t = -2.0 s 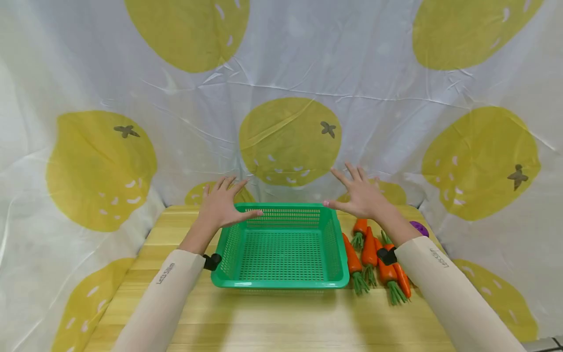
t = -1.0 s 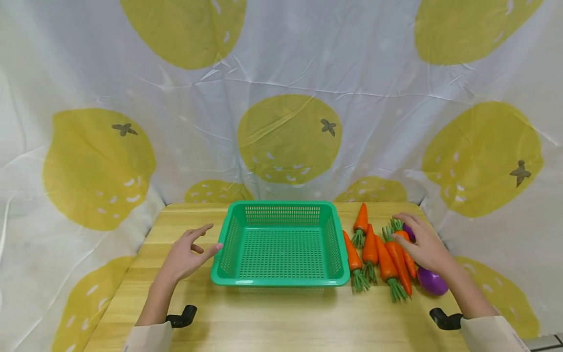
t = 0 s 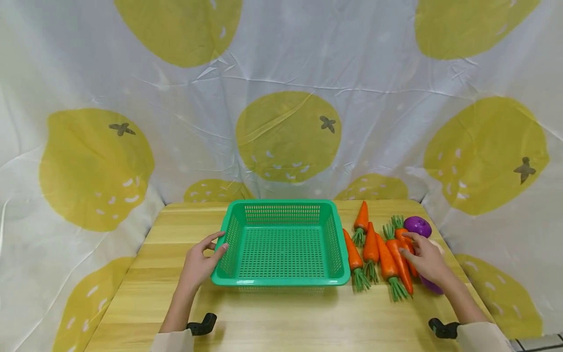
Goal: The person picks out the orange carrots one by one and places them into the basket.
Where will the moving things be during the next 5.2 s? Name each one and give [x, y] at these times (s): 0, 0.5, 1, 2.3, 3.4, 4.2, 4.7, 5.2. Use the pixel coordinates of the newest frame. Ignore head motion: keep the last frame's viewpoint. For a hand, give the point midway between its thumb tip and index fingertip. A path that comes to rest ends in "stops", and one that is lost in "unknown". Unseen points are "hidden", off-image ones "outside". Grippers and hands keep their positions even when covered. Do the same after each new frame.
orange carrot with green top: [399, 259] [399, 260] [398, 259] [391, 255] [333, 231] [282, 231] [262, 234] [253, 241]
right hand: [396, 242] [392, 246] [389, 249] [381, 241] [328, 216] [273, 217] [252, 221] [243, 227]

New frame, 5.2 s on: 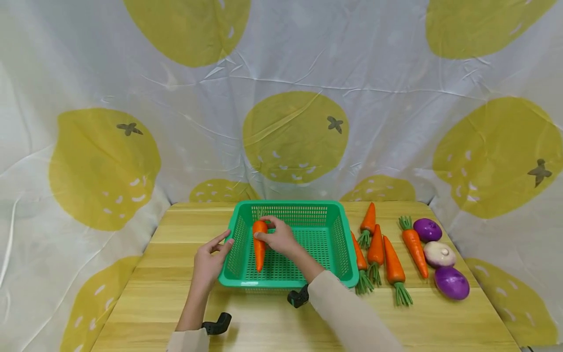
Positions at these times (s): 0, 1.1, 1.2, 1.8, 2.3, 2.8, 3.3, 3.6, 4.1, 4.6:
orange carrot with green top: [260, 242] [253, 253] stops
right hand: [250, 228] [245, 241] [246, 240] [263, 230] [288, 225] [340, 221] [384, 226] [402, 228] [405, 232] [400, 235]

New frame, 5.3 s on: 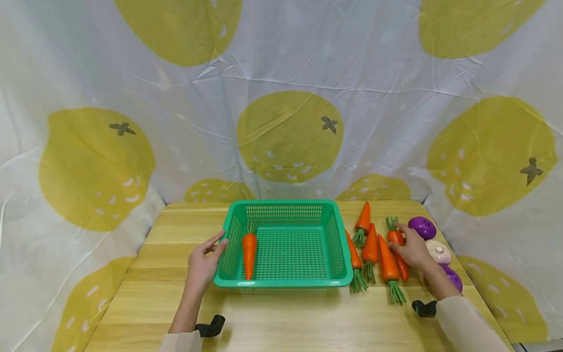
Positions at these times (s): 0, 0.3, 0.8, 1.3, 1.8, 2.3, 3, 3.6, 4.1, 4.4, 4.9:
orange carrot with green top: [398, 252] [398, 255] [396, 252] [382, 244] [362, 233] [340, 230] [304, 232] [285, 239] [268, 243] [266, 246] [266, 249]
right hand: [387, 234] [385, 240] [384, 235] [374, 224] [354, 215] [333, 212] [297, 215] [275, 222] [258, 227] [257, 230] [257, 234]

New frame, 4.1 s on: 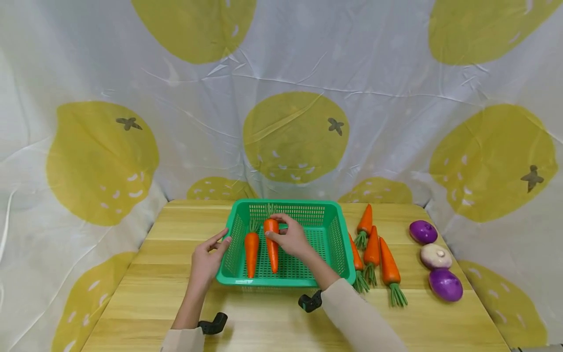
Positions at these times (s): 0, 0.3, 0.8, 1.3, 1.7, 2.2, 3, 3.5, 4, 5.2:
orange carrot with green top: [272, 242] [270, 245] [270, 248] [265, 252] stops
right hand: [262, 226] [260, 229] [260, 233] [256, 241] [263, 233] [284, 224] [329, 222] [361, 226] [379, 237] [382, 257]

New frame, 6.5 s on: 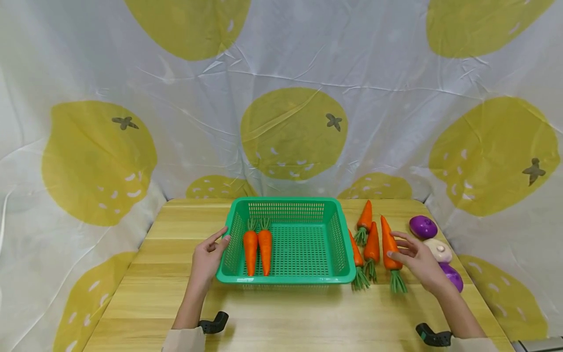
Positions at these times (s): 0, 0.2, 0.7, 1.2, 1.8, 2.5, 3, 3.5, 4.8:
orange carrot with green top: [390, 247] [385, 237] [362, 224] [330, 218] [302, 223] [284, 228] [281, 234] [280, 239] [279, 242]
right hand: [385, 242] [381, 233] [359, 221] [327, 214] [296, 220] [276, 226] [272, 234] [270, 239] [274, 244]

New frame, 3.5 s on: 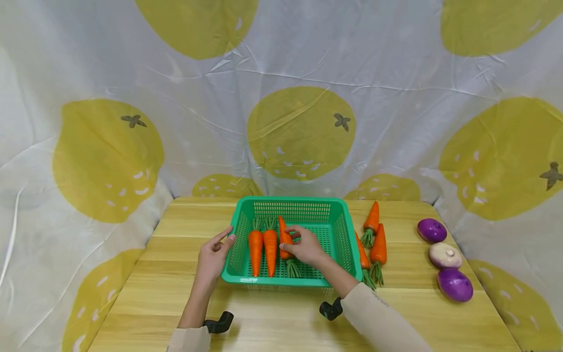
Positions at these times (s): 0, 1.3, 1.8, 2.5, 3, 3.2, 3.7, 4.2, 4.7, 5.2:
orange carrot with green top: [379, 247] [379, 247] [379, 247] [379, 247] [379, 247] [379, 247] [379, 247] [381, 248] [386, 252] [394, 245]
right hand: [275, 239] [279, 244] [287, 233] [327, 219] [359, 220] [371, 224] [374, 235] [374, 242] [380, 244] [387, 240]

